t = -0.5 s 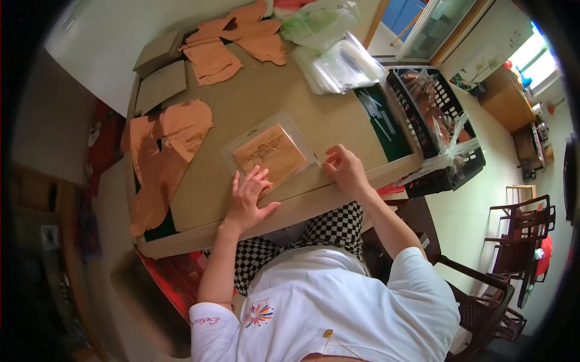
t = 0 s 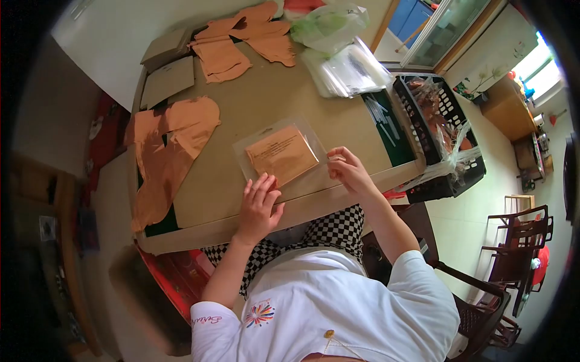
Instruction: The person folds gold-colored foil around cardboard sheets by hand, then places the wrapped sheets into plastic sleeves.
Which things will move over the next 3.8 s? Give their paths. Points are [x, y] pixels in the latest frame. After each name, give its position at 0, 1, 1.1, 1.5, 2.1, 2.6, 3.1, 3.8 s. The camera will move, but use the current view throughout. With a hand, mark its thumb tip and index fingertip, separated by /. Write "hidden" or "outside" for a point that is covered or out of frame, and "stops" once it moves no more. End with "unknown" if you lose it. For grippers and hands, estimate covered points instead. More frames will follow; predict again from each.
left hand: [285, 207]/[279, 193] [284, 194]/[281, 194] [283, 194]/[281, 194] [282, 193]/[280, 192] [269, 191]/[265, 191] [267, 187]/[263, 187] [259, 184]/[261, 179] [252, 185]/[254, 179]
right hand: [329, 162]/[328, 154] [325, 186]/[317, 170] [328, 187]/[319, 171] [329, 186]/[313, 169] [321, 171]/[321, 168] [316, 166]/[318, 163] [318, 164]/[316, 157] [319, 160]/[314, 157]

